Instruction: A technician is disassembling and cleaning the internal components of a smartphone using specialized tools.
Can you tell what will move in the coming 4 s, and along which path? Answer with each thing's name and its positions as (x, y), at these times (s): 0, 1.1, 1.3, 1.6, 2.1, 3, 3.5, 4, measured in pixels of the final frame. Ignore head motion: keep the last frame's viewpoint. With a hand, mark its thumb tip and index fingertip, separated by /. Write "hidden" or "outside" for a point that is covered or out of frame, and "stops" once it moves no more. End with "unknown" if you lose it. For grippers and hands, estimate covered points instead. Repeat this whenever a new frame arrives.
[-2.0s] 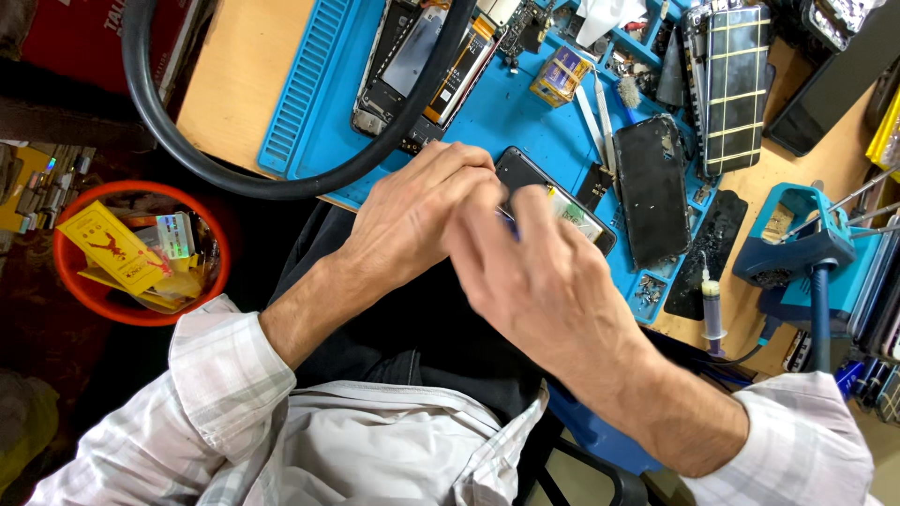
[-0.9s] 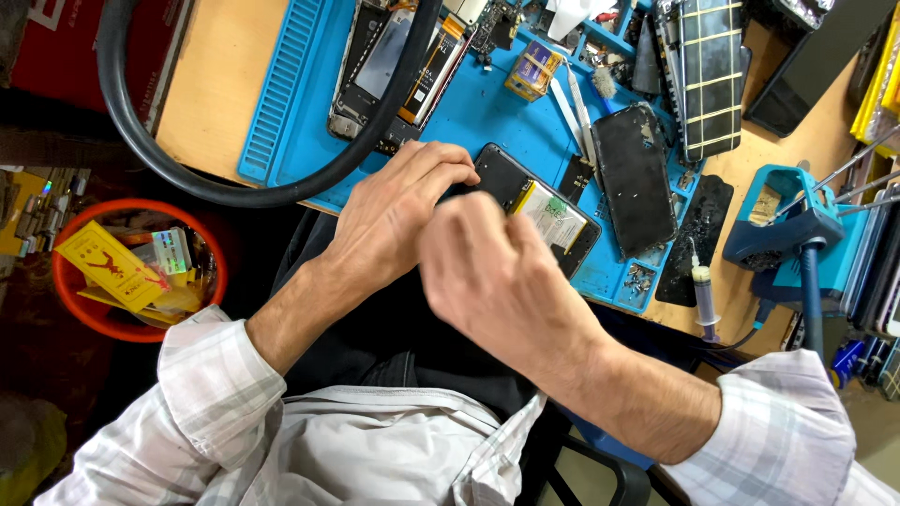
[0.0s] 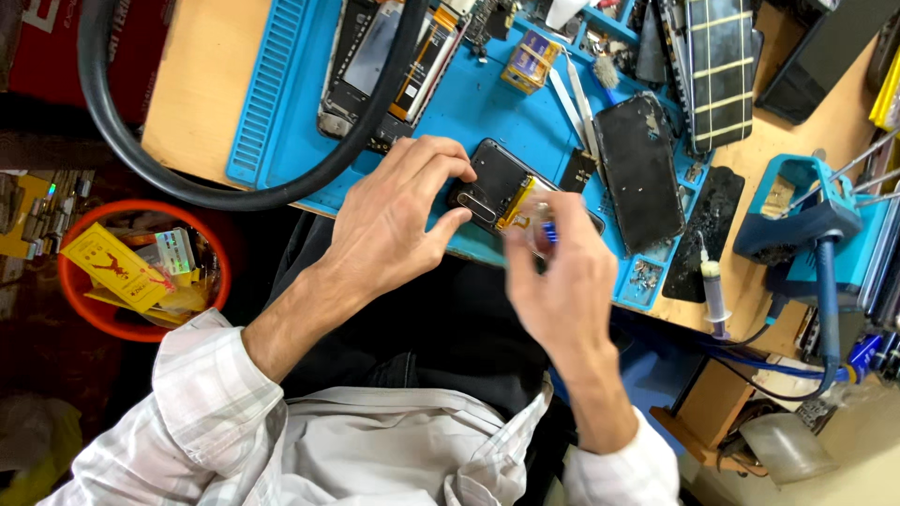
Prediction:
blue precision screwdriver: (546, 231) (531, 236) (607, 241) (685, 239) (613, 244) (565, 232) hidden hidden
small black camera lens cover: (475, 205) (503, 191) (536, 193) (580, 195) (643, 199) stops
right hand: (516, 229)/(527, 211) (525, 206)/(526, 211) (609, 204)/(600, 204) (681, 211)/(683, 213) (612, 246)/(625, 228) (556, 211)/(539, 218) (516, 214)/(494, 210) (529, 207)/(526, 250)

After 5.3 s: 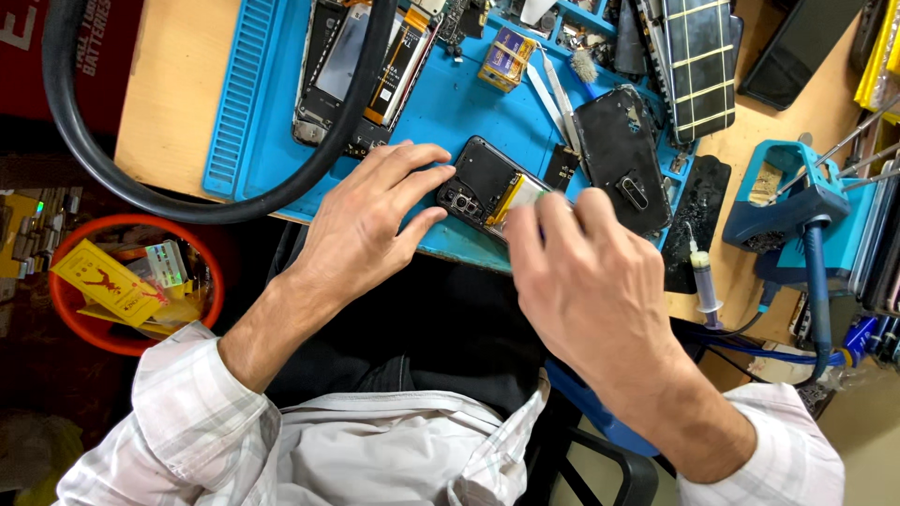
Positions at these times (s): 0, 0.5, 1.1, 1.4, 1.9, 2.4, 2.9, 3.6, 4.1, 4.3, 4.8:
blue precision screwdriver: hidden (553, 241) (602, 228) (571, 221) (511, 201) (661, 163) (559, 180) (546, 168) (535, 158) (563, 185) (554, 200)
left hand: (442, 209)/(449, 169) (447, 210)/(456, 166) (466, 210)/(475, 178) (458, 192)/(466, 169) (444, 188)/(462, 171) (450, 200)/(466, 158) (458, 209)/(451, 121) (455, 208)/(445, 123) (452, 217)/(449, 125) (455, 215)/(455, 130) (455, 215)/(457, 133)
right hand: (518, 204)/(540, 243) (560, 211)/(546, 228) (610, 228)/(606, 225) (564, 220)/(564, 195) (524, 196)/(536, 220) (644, 166)/(642, 159) (562, 168)/(569, 178) (487, 141)/(541, 154) (553, 132)/(539, 146) (573, 168)/(572, 178) (568, 188)/(568, 194)

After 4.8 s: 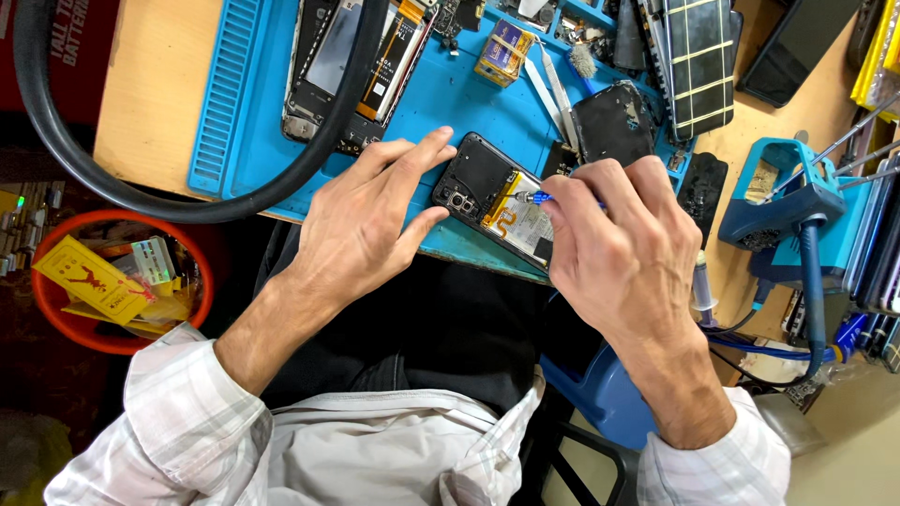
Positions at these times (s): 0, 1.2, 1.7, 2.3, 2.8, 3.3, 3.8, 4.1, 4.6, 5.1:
blue precision screwdriver: (541, 198) (657, 255) (627, 264) hidden hidden (582, 247) (591, 248) (596, 248) (608, 254) (587, 241)
left hand: (442, 212)/(443, 129) (451, 227)/(466, 129) (455, 228)/(487, 112) (451, 229)/(473, 112) (447, 229)/(462, 110) (446, 227)/(462, 110) (444, 225)/(465, 113) (448, 227)/(470, 115) (450, 228)/(475, 121) (455, 227)/(483, 121)
right hand: (556, 186)/(556, 192) (661, 256)/(655, 245) (642, 260)/(638, 263) (593, 233)/(630, 269) (623, 242)/(605, 258) (573, 241)/(617, 209) (632, 246)/(612, 270) (608, 242)/(610, 229) (635, 251)/(620, 241) (574, 240)/(588, 238)

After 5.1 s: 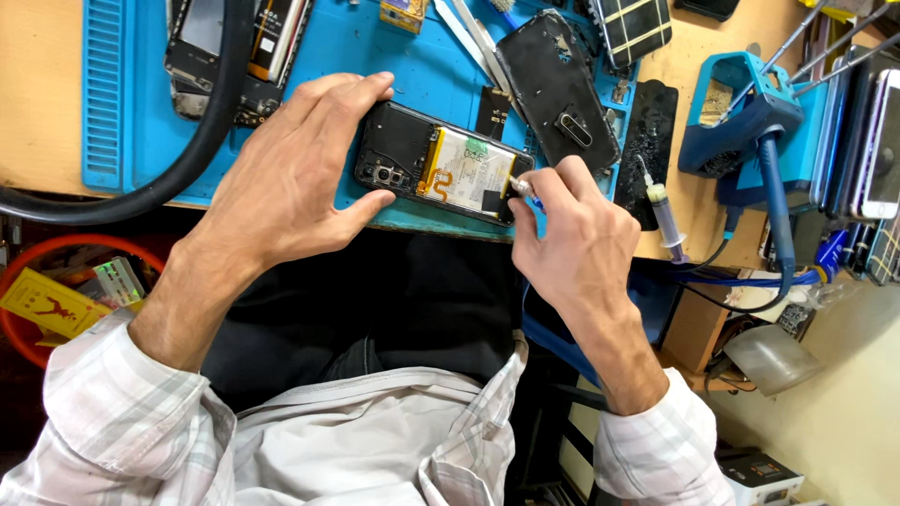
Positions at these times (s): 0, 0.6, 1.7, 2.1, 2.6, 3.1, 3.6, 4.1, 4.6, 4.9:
blue precision screwdriver: (530, 195) (511, 187) (608, 92) (587, 103) (562, 207) (552, 203) (551, 202) (547, 202) (556, 197) (577, 197)
left hand: (388, 200)/(385, 78) (389, 201)/(388, 81) (387, 201)/(383, 80) (386, 203)/(383, 81) (384, 202)/(383, 80) (382, 200)/(378, 87) (377, 198)/(370, 88) (379, 196)/(374, 84) stops
right hand: (518, 197)/(530, 192) (506, 197)/(530, 193) (580, 97)/(586, 100) (605, 125)/(593, 76) (570, 195)/(572, 204) (572, 178)/(549, 210) (568, 182)/(553, 212) (574, 184)/(571, 230) (571, 174)/(551, 208) (557, 210)/(558, 184)

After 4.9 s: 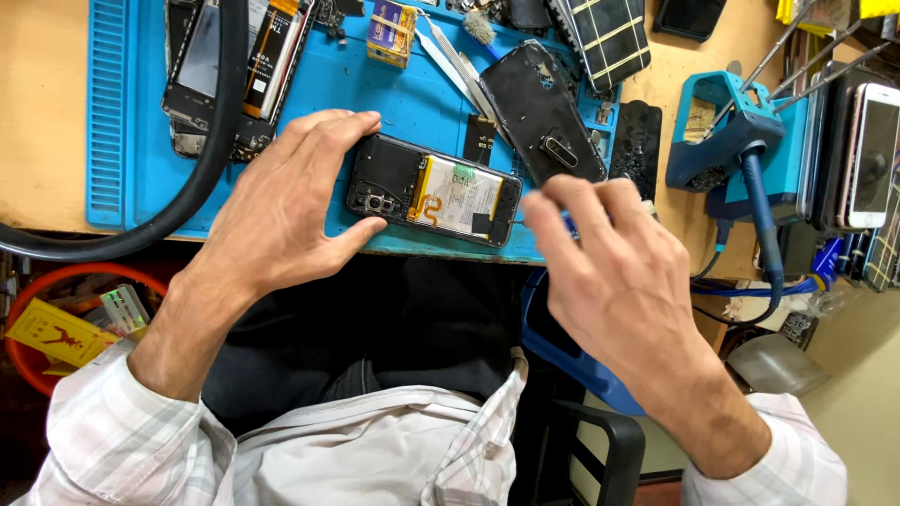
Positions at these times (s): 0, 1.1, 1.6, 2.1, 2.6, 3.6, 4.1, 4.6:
blue precision screwdriver: (567, 219) (521, 223) (521, 205) (527, 203) (582, 109) (548, 246) (536, 245) (522, 237)
right hand: (548, 232)/(547, 208) (521, 227)/(541, 235) (520, 219)/(536, 220) (524, 219)/(539, 210) (563, 111)/(576, 114) (563, 235)/(556, 242) (530, 233)/(561, 239) (543, 231)/(510, 228)

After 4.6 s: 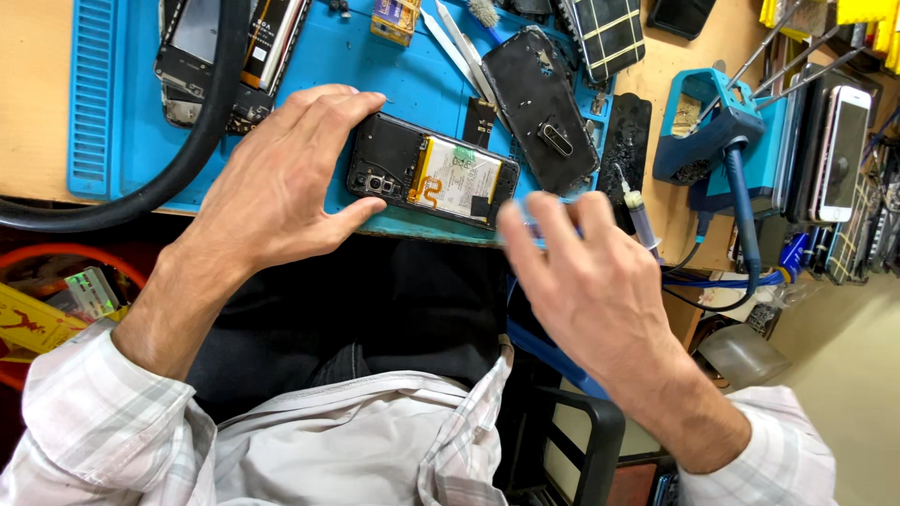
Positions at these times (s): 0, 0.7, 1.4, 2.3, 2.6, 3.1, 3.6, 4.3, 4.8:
blue precision screwdriver: (529, 221) (531, 228) (566, 225) (500, 223) (568, 124) (553, 217) (561, 229) hidden hidden
right hand: (550, 215)/(518, 211) (519, 229)/(548, 188) (581, 227)/(577, 215) (521, 228)/(524, 239) (563, 129)/(569, 134) (573, 210)/(561, 219) (570, 215)/(534, 224) (547, 214)/(541, 249) (549, 215)/(542, 256)

